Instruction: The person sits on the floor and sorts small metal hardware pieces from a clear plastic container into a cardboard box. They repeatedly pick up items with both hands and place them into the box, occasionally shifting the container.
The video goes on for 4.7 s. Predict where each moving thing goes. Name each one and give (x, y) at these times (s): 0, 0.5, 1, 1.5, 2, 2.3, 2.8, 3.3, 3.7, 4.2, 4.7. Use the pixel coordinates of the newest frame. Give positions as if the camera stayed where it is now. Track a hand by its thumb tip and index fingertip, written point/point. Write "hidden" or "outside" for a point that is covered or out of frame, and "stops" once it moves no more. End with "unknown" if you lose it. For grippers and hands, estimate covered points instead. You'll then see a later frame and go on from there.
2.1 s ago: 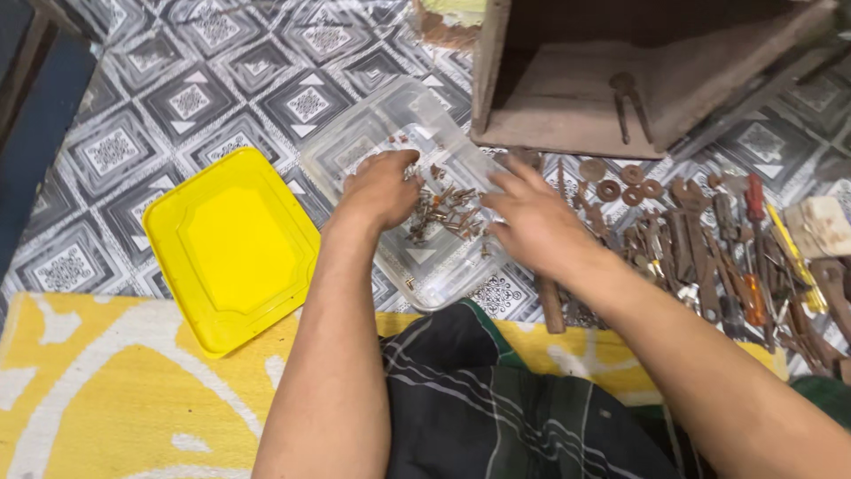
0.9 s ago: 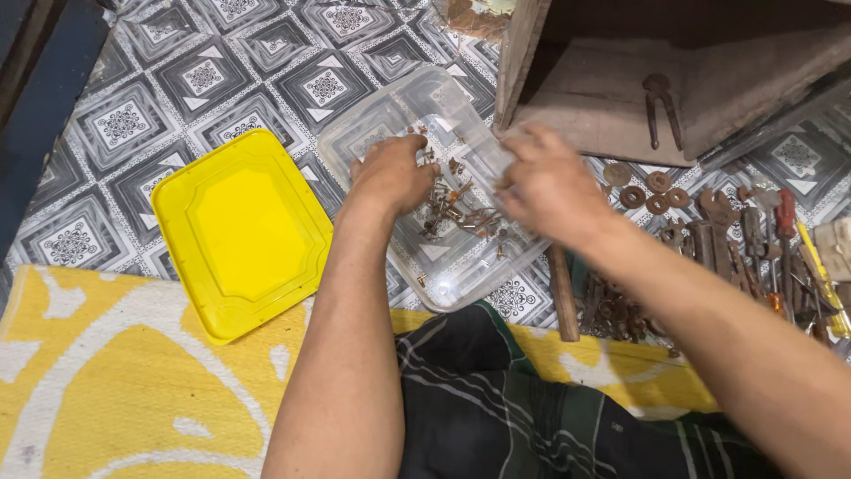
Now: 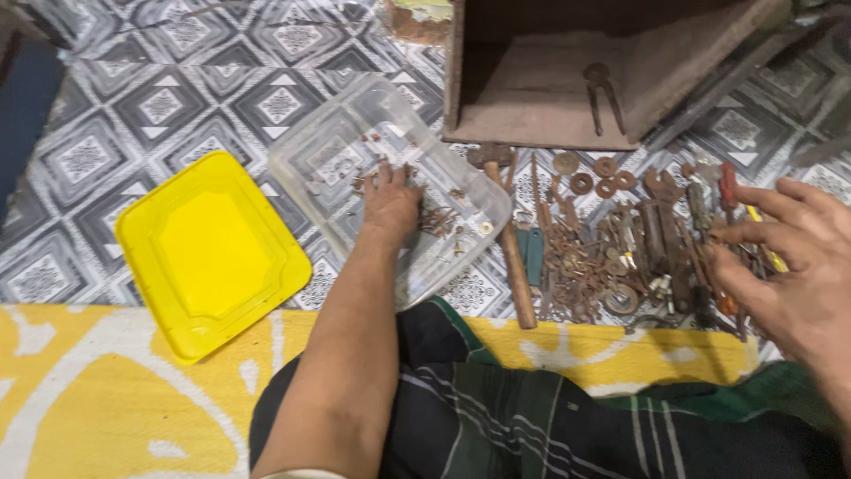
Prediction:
small rusty screw: (709, 239) (699, 236) (697, 240) (633, 247) hidden hidden hidden hidden hidden hidden hidden
left hand: (412, 201)/(425, 188) (394, 204)/(395, 196) (469, 166)/(464, 163) (590, 244)/(589, 226) (569, 252)/(574, 216) (424, 206)/(413, 174) (379, 187)/(366, 160) (470, 245)/(471, 206) (390, 175)/(392, 144) (348, 165)/(358, 150) (366, 162)/(365, 150)
right hand: (720, 256)/(730, 244) (713, 254)/(725, 235) (704, 257)/(712, 243) (637, 262)/(641, 246) (635, 255)/(642, 221) (605, 275)/(607, 238) (595, 280)/(596, 244) (587, 282)/(589, 244) (521, 251)/(520, 215) (419, 228)/(402, 193) (397, 232)/(372, 192)

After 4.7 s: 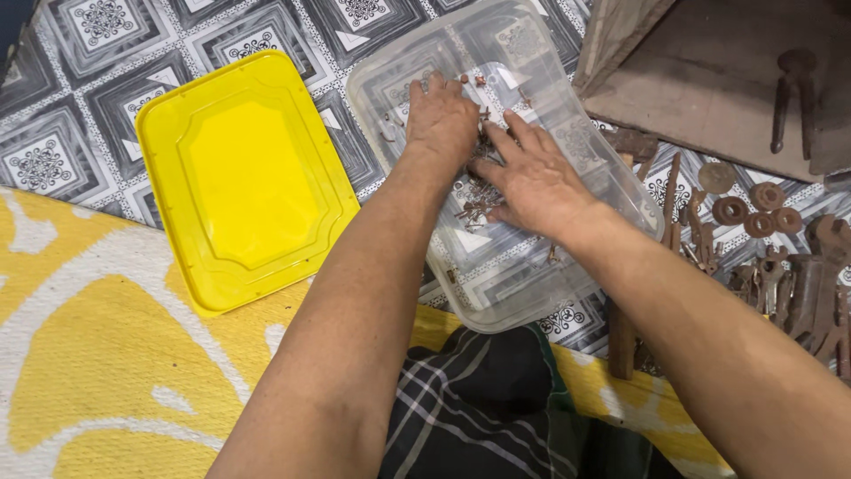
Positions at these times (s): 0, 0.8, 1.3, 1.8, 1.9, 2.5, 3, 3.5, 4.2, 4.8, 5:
thin rusty nail: hidden hidden hidden (530, 175) (587, 197) (715, 301) hidden hidden hidden hidden hidden
left hand: (464, 121)/(462, 105) (459, 138)/(456, 121) (455, 139)/(452, 123) (498, 129)/(494, 117) (538, 144)/(529, 133) (676, 304)/(676, 287) (730, 317)/(737, 290) (546, 197)/(551, 175) (465, 173)/(480, 151) (492, 186)/(485, 167) (494, 185)/(486, 169)
right hand: (493, 222)/(473, 167) (494, 191)/(483, 179) (505, 191)/(502, 189) (551, 191)/(550, 177) (607, 211)/(607, 193) (730, 312)/(730, 297) (726, 303)/(745, 270) (718, 311)/(744, 269) (518, 241)/(528, 185) (521, 206)/(520, 187) (518, 202)/(511, 182)

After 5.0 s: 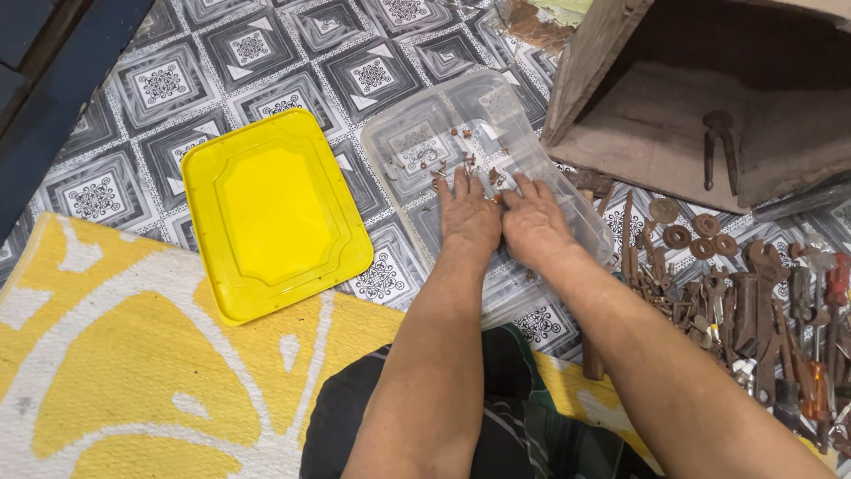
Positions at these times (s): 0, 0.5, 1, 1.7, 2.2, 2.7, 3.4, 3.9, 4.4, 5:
small bunch of rusty nails: hidden hidden hidden (718, 321) (700, 317) hidden hidden hidden hidden hidden
left hand: (491, 213)/(484, 200) (479, 216)/(471, 202) (464, 215)/(460, 197) (689, 291)/(672, 280) (692, 318)/(685, 313) (695, 294)/(690, 266) (558, 242)/(539, 209) (552, 243)/(537, 210) (536, 225)/(520, 199) (496, 179)/(494, 151)
right hand: (513, 228)/(506, 211) (512, 233)/(511, 227) (510, 232)/(510, 228) (727, 332)/(729, 322) (713, 331)/(715, 322) (716, 322)/(725, 306) (688, 383)/(685, 371) outside/(653, 472) (687, 405)/(687, 393) (539, 213)/(536, 198)

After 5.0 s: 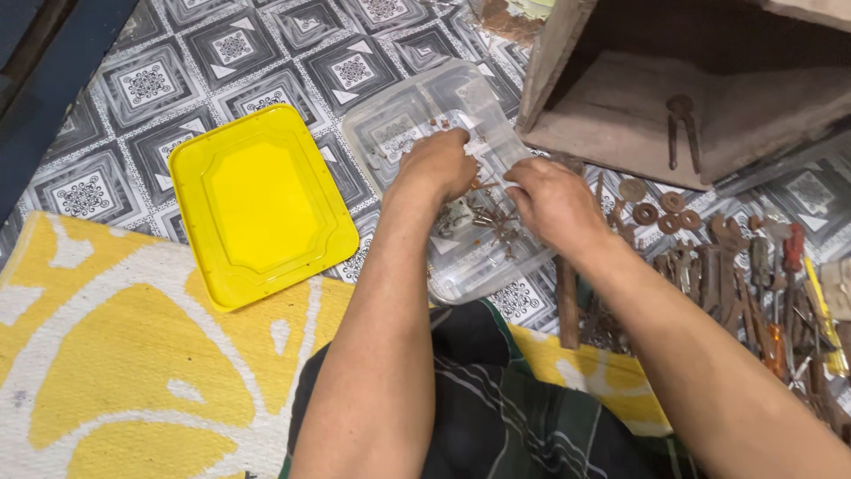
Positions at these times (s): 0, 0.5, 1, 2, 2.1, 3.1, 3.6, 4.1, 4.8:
thin rusty nail: hidden hidden hidden (475, 203) (491, 200) (726, 265) hidden hidden hidden
left hand: (468, 162)/(466, 135) (469, 154)/(457, 135) (450, 208)/(439, 196) (455, 181)/(452, 182) (475, 172)/(467, 172) (657, 252)/(707, 229) (606, 297)/(610, 240) (613, 348)/(638, 264) (596, 278)/(602, 229)
right hand: (511, 194)/(508, 179) (498, 197)/(497, 192) (483, 222)/(487, 206) (482, 210)/(486, 206) (497, 206)/(500, 203) (734, 275)/(744, 258) (715, 324)/(723, 292) (701, 322)/(714, 277) (693, 317)/(707, 278)

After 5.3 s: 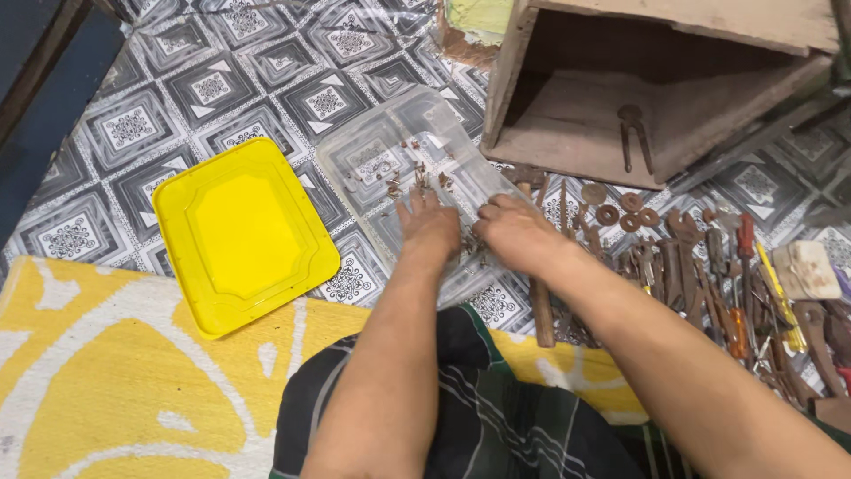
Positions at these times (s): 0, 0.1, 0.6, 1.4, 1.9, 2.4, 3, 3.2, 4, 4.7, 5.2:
small bunch of rusty nails: hidden hidden hidden hidden (553, 247) (632, 289) hidden hidden hidden hidden hidden
left hand: (452, 232)/(451, 214) (449, 233)/(448, 216) (452, 230)/(447, 218) (448, 232)/(443, 220) (511, 218)/(503, 214) (602, 280)/(603, 261) (622, 274)/(619, 230) (533, 227)/(520, 181) (472, 195)/(451, 164) (465, 190)/(451, 153) (393, 215)/(399, 192)
right hand: (496, 242)/(481, 228) (484, 240)/(472, 222) (486, 250)/(481, 231) (484, 253)/(476, 250) (561, 251)/(566, 239) (642, 297)/(643, 285) (625, 269)/(637, 236) (609, 274)/(623, 240) (599, 279)/(608, 243) (597, 276)/(605, 243) (439, 248)/(446, 224)

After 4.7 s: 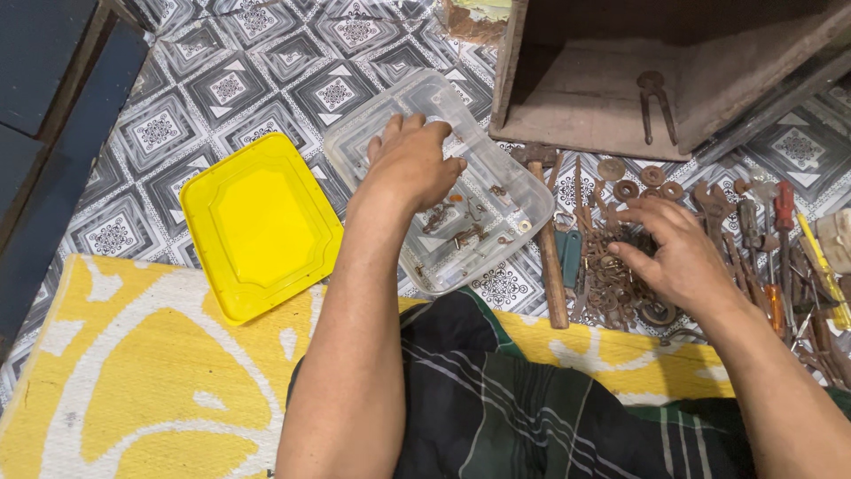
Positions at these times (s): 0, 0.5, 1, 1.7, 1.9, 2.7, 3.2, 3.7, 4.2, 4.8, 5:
small silver metal fastener: hidden hidden hidden hidden hidden (742, 275) (734, 264) (728, 257) (721, 247) hidden hidden
left hand: (461, 167)/(447, 131) (401, 198)/(407, 175) (413, 197)/(411, 181) (413, 201)/(413, 182) (422, 186)/(424, 170) (437, 191)/(436, 177) (477, 200)/(476, 193) (489, 170)/(491, 168) (699, 254)/(721, 249) (513, 159)/(509, 113) (439, 131)/(422, 93)
right hand: (609, 250)/(619, 215) (446, 229)/(453, 205) (436, 213)/(441, 198) (452, 211)/(454, 205) (452, 207)/(457, 200) (744, 289)/(750, 272) (736, 275)/(742, 260) (739, 266)/(747, 252) (728, 259)/(729, 239) (718, 276)/(754, 219) (690, 289)/(723, 227)

